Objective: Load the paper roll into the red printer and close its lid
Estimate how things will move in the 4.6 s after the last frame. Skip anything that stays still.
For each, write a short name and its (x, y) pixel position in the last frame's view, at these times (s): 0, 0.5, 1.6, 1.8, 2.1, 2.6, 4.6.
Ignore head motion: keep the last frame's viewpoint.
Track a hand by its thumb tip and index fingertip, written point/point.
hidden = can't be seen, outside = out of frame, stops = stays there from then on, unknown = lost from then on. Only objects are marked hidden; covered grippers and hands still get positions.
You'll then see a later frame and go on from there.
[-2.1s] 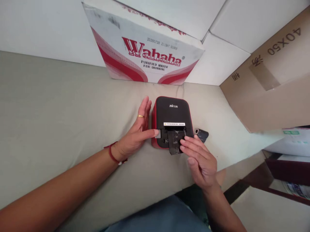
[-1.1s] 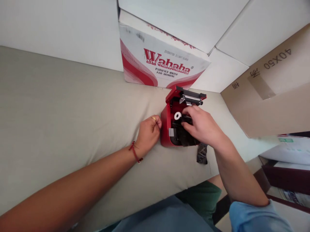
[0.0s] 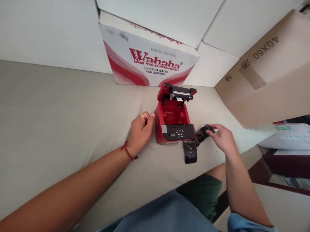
red printer's black hinged lid: (177, 92) (177, 92) (177, 92) (177, 92) (178, 99) (174, 108) (178, 91)
black paper roll: (205, 131) (206, 134) (171, 118) (171, 118) (171, 118) (179, 129) (180, 119)
left hand: (153, 114)/(147, 125) (153, 123)/(157, 122) (177, 148)/(186, 146) stops
right hand: (208, 129)/(209, 126) (206, 135)/(203, 124) (180, 108)/(174, 107) (204, 82)/(196, 82) (203, 89)/(184, 92) (195, 116)/(182, 117) (183, 122)/(182, 119)

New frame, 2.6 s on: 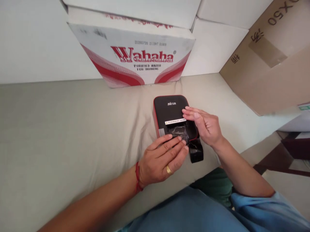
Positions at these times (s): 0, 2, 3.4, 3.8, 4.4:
red printer's black hinged lid: (171, 109) (172, 89) stops
black paper roll: (196, 150) (196, 150) (179, 114) (171, 112) (172, 118)
black paper roll: (178, 131) (180, 120) (209, 122) stops
right hand: (194, 116)/(181, 118) (182, 123)/(181, 120) (180, 116)/(174, 111) (173, 113)/(166, 108) (190, 150)/(180, 142)

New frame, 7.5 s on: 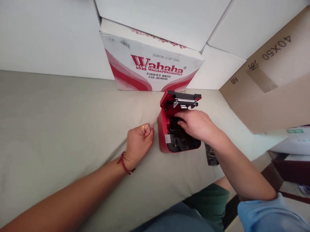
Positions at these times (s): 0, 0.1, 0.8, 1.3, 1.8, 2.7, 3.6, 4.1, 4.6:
red printer's black hinged lid: (181, 99) (181, 99) (181, 99) (181, 99) (181, 99) (181, 99) (180, 118) (183, 99) (183, 99)
black paper roll: (176, 123) (176, 124) (209, 128) (194, 155) stops
black paper roll: (212, 155) (212, 155) (211, 144) (211, 138) (233, 152) (176, 125) (185, 143) (185, 133) (185, 133)
left hand: (152, 128)/(142, 138) (153, 126)/(143, 137) (153, 129)/(146, 136) (153, 130)/(147, 136) (154, 128)/(151, 131) (177, 155)/(187, 152) (177, 161)/(186, 160) (164, 137)/(169, 118) (168, 139)/(160, 101)
right hand: (182, 121)/(176, 119) (179, 123)/(175, 121) (214, 130)/(213, 125) (210, 137)/(205, 130) (229, 156)/(220, 144) (194, 114)/(189, 114) (202, 130)/(187, 131) (204, 134)/(187, 131) (198, 161)/(186, 152)

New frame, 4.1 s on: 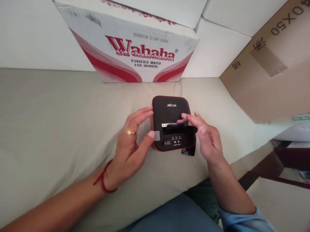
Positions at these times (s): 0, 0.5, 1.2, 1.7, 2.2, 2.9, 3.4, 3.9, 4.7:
black paper roll: (189, 151) (189, 151) (189, 151) (189, 151) (189, 151) (193, 145) (181, 127) (168, 108) (160, 124)
black paper roll: (175, 128) (175, 128) (175, 128) (169, 121) (217, 145) (197, 170) stops
left hand: (152, 133)/(155, 112) (158, 135)/(147, 92) (157, 130)/(149, 95) (143, 108)/(150, 103) (146, 114)/(131, 129) (149, 118)/(137, 129) (150, 118)/(138, 129) stops
right hand: (198, 128)/(179, 125) (191, 158)/(178, 148) (193, 131)/(182, 129) (175, 121)/(169, 119) (219, 130)/(217, 123) (191, 132)/(189, 129) unknown

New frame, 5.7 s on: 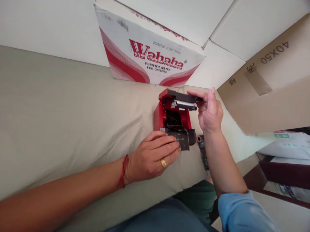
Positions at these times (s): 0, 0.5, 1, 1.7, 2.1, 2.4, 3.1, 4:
red printer's black hinged lid: (180, 98) (176, 113) (181, 94) stops
black paper roll: (173, 122) (173, 122) (173, 122) (173, 122) (174, 123) (174, 120) (204, 141) (190, 153)
black paper roll: (202, 144) (202, 144) (202, 144) (202, 144) (202, 144) (202, 144) hidden (243, 160)
left hand: (176, 152)/(181, 154) (171, 145)/(181, 138) (164, 128)/(158, 95) (166, 132)/(162, 96) (146, 121)/(148, 121) (149, 115)/(147, 114) (152, 114)/(139, 121) (149, 113)/(145, 110)
right hand: (212, 88)/(187, 89) (190, 129)/(178, 124) (196, 147)/(180, 141) (195, 153)/(184, 143) (182, 118)/(176, 114) (178, 121)/(174, 115) (205, 142)/(202, 136) (246, 169)/(234, 153)

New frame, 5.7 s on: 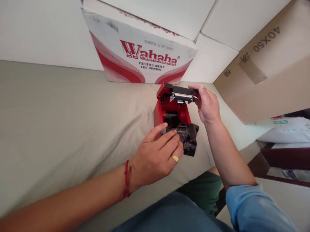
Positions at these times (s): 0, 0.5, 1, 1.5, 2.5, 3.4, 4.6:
red printer's black hinged lid: (178, 92) (175, 108) (178, 106) (177, 109) (177, 105) (175, 88) (175, 88)
black paper roll: (171, 118) (179, 132) (180, 123) (180, 123) (180, 123) (173, 116) (245, 135)
left hand: (178, 145)/(180, 146) (177, 146)/(180, 147) (159, 120)/(169, 107) (159, 122)/(172, 113) (166, 127)/(160, 95) unknown
right hand: (200, 80)/(185, 87) (200, 116)/(186, 117) (203, 110)/(187, 116) (197, 115)/(182, 117) (187, 148)/(180, 139) (176, 118)/(173, 115) (236, 146)/(227, 134)

